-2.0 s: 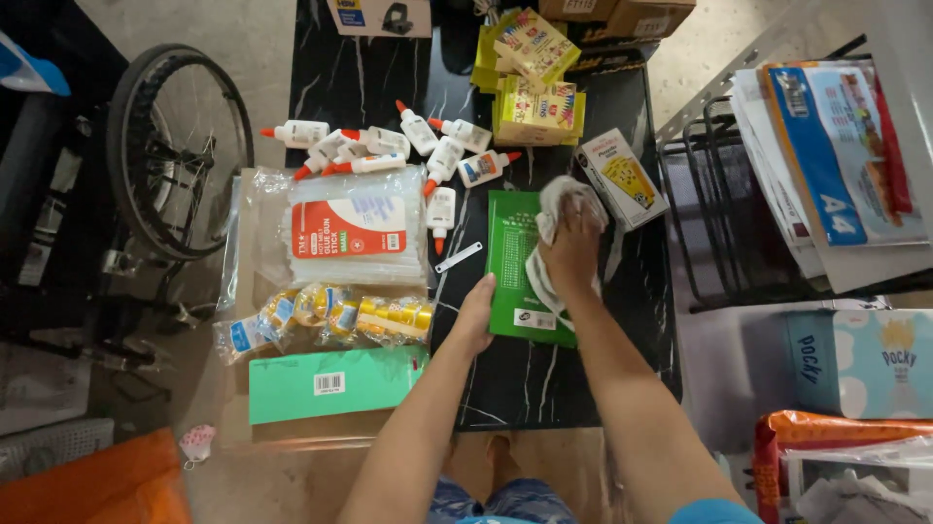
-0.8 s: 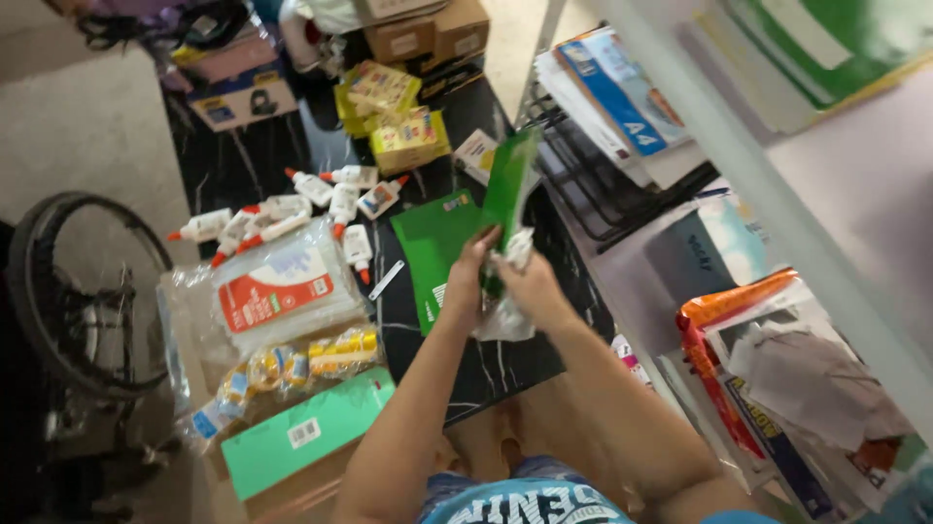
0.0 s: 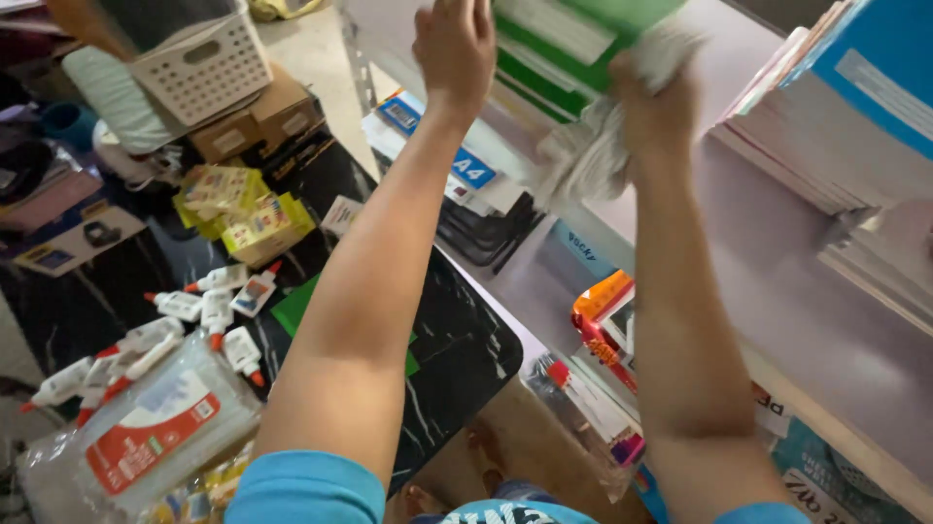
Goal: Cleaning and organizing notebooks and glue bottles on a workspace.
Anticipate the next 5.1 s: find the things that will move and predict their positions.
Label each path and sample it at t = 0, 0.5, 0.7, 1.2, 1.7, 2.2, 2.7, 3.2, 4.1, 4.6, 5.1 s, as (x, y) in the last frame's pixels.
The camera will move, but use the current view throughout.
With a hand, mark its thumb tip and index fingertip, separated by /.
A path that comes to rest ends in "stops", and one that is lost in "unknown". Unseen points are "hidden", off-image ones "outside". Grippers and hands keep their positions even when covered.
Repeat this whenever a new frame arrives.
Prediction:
white cleaning cloth: (609, 128) (678, 84) (522, 135) (335, 327) (356, 325) (334, 316) (349, 331) (335, 324) (336, 314) (343, 332) (422, 326)
green notebook: (576, 29) (594, 47) stops
green notebook: (313, 309) (313, 309) (313, 309) (313, 309) (309, 317) (314, 322) (312, 317) (303, 321) (301, 327) (312, 327) (328, 335)
left hand: outside (441, 70)/(439, 48) (339, 231)/(334, 217) (337, 364)/(310, 361) (341, 369)/(317, 353) (344, 370)/(327, 358) (345, 372)/(334, 362) (342, 372)/(325, 356) (341, 368)/(318, 354) (342, 370)/(325, 355) (342, 360)/(319, 344)
right hand: (617, 66)/(633, 54) (654, 84)/(705, 32) (511, 161)/(531, 116) (328, 368)/(320, 345) (354, 365)/(345, 341) (326, 354)/(320, 329) (336, 365)/(323, 340) (324, 359)/(314, 335) (326, 329)/(323, 299) (330, 362)/(322, 336) (399, 321)/(409, 303)

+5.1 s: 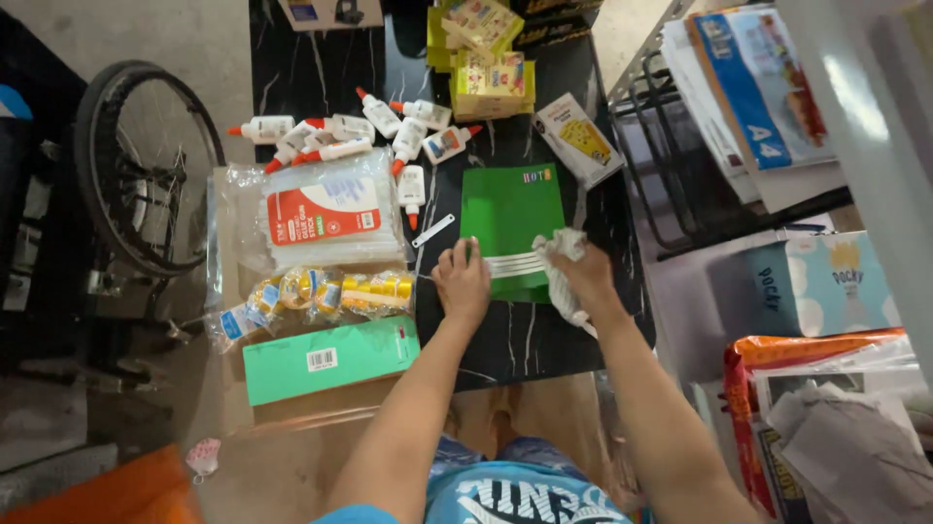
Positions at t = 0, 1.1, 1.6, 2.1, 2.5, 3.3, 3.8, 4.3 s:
white cleaning cloth: (566, 271) (502, 240) (492, 217) (527, 245) (519, 251) outside outside (757, 90)
green notebook: (513, 230) (509, 226) (513, 228) (510, 225) (524, 218) outside outside outside
left hand: (482, 259)/(473, 234) (484, 264)/(483, 242) (480, 267)/(475, 245) (483, 262)/(477, 239) (490, 253)/(485, 230) outside outside (473, 243)/(466, 224)
right hand: (551, 254)/(564, 243) (482, 262)/(484, 233) (460, 226)/(472, 207) (507, 255)/(522, 221) (496, 255)/(502, 241) outside outside (748, 115)/(782, 106)

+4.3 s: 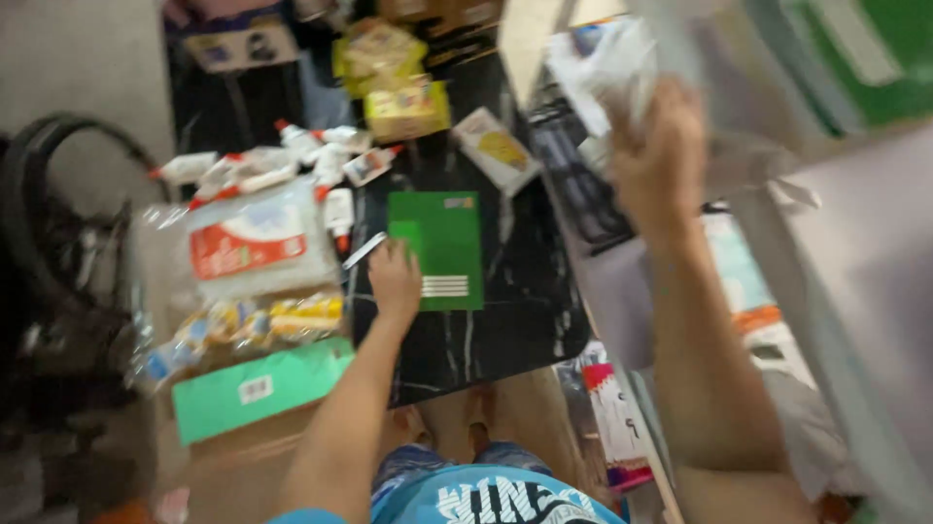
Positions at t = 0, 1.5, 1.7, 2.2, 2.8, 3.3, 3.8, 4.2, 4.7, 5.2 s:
white cleaning cloth: (620, 90) (458, 231) (458, 196) (463, 196) (429, 212) (446, 241) (481, 271) (467, 288) (498, 272) (414, 284)
green notebook: (436, 250) (427, 231) (427, 233) (430, 233) (436, 232) (436, 233) (445, 245) (439, 246) (443, 243) (429, 232)
left hand: (413, 258)/(404, 240) (424, 288)/(415, 266) (423, 287)/(414, 266) (424, 290)/(415, 266) (424, 289)/(415, 267) (423, 287)/(414, 265) (413, 262)/(407, 251) (417, 250)/(419, 245) (413, 238)/(401, 213) (385, 253)/(425, 247)
right hand: (617, 113)/(644, 102) (437, 262)/(444, 232) (437, 223)/(446, 198) (441, 229)/(451, 201) (418, 235)/(420, 220) (428, 273)/(429, 240) (452, 300)/(465, 274) (443, 317)/(444, 275) (496, 245)/(492, 244) (410, 288)/(408, 265)

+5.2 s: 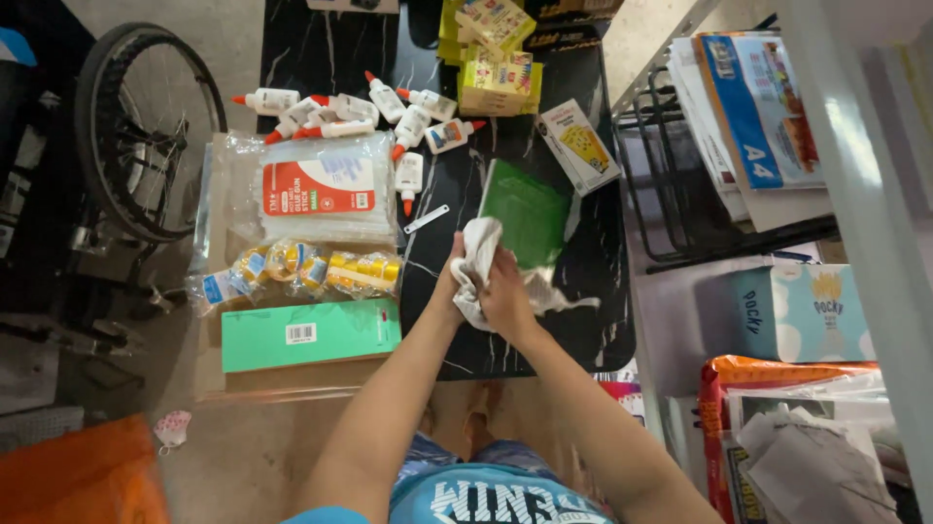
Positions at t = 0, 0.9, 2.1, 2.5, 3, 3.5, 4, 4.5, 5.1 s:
white cleaning cloth: (481, 272) (505, 203) (499, 231) (510, 259) (493, 229) (523, 225) stops
green notebook: (522, 226) (491, 251) (479, 206) (489, 199) (386, 152) (731, 97) outside outside outside
left hand: (455, 235)/(496, 238) (466, 272)/(459, 246) (475, 242)/(478, 213) (447, 223)/(445, 200) (348, 206)/(340, 186) (694, 152)/(727, 195) outside outside outside
right hand: (476, 276)/(478, 252) (474, 199)/(504, 175) (497, 191)/(506, 187) (536, 198)/(525, 198) (496, 201)/(524, 188) (817, 112)/(817, 80) outside outside outside

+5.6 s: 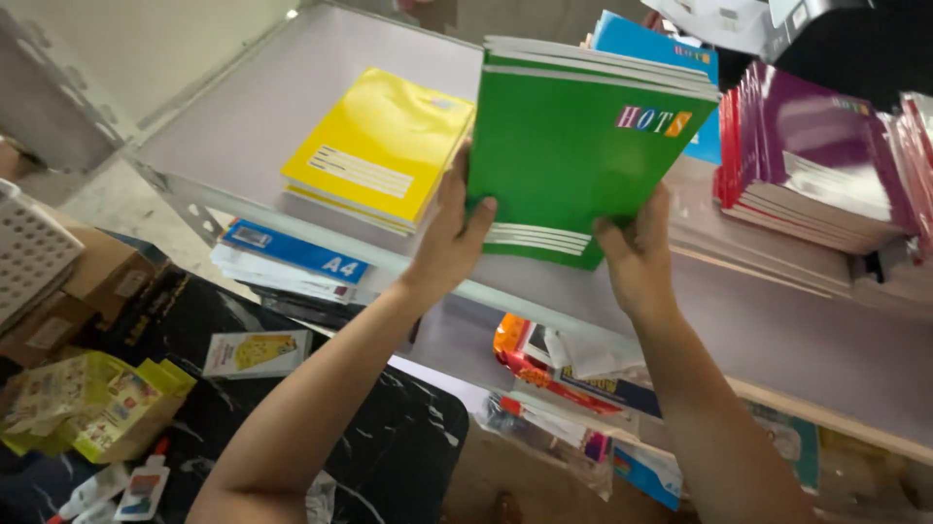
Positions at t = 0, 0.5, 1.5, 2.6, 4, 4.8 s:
green notebook: (576, 160) (614, 154) outside outside stops
stack of green notebooks: (576, 153) (595, 147) outside (905, 132) stops
stack of yellow notebooks: (379, 148) (379, 148) (379, 148) (410, 168) (666, 73) (692, 29)
left hand: (490, 202)/(460, 143) (497, 220)/(473, 146) (864, 38)/(812, 68) (373, 152)/(344, 174) (586, 84)/(579, 52) (645, 15)/(621, 9)
right hand: (603, 223)/(632, 174) (600, 245)/(620, 206) outside (482, 161)/(476, 168) (703, 157)/(694, 144) (745, 62)/(739, 71)

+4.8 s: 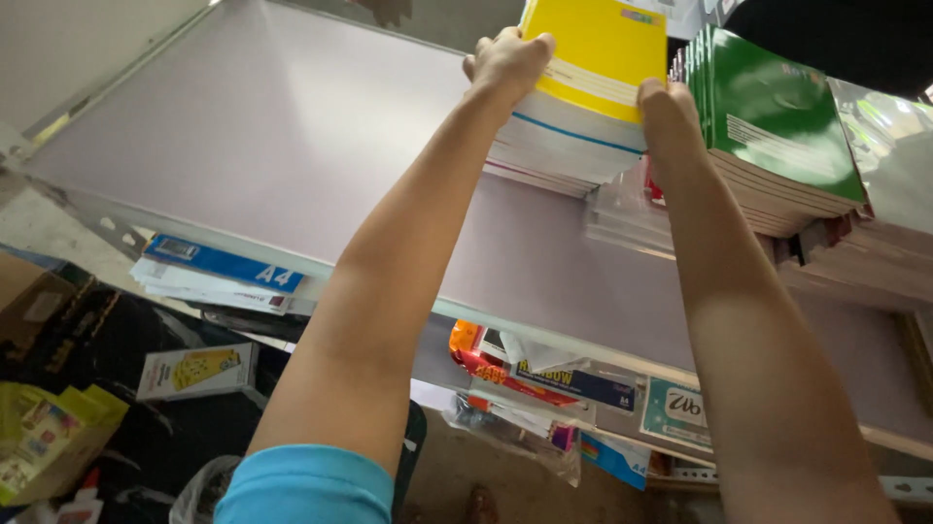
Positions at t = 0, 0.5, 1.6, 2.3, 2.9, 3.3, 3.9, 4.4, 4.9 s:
white cleaning cloth: (204, 492) (204, 492) outside outside outside outside outside (264, 493) (292, 474)
stack of yellow notebooks: (593, 58) (631, 99) hidden hidden hidden hidden hidden hidden hidden
bunch of yellow stationery packs: (55, 440) (55, 440) (55, 440) (55, 440) (55, 440) (68, 463) outside outside outside
left hand: (545, 42)/(524, 33) (407, 147)/(404, 117) outside outside outside (18, 504)/(9, 520) outside outside outside
right hand: (648, 92)/(644, 100) (526, 201)/(536, 179) outside outside outside outside outside (247, 503)/(235, 485) (263, 478)/(251, 462)

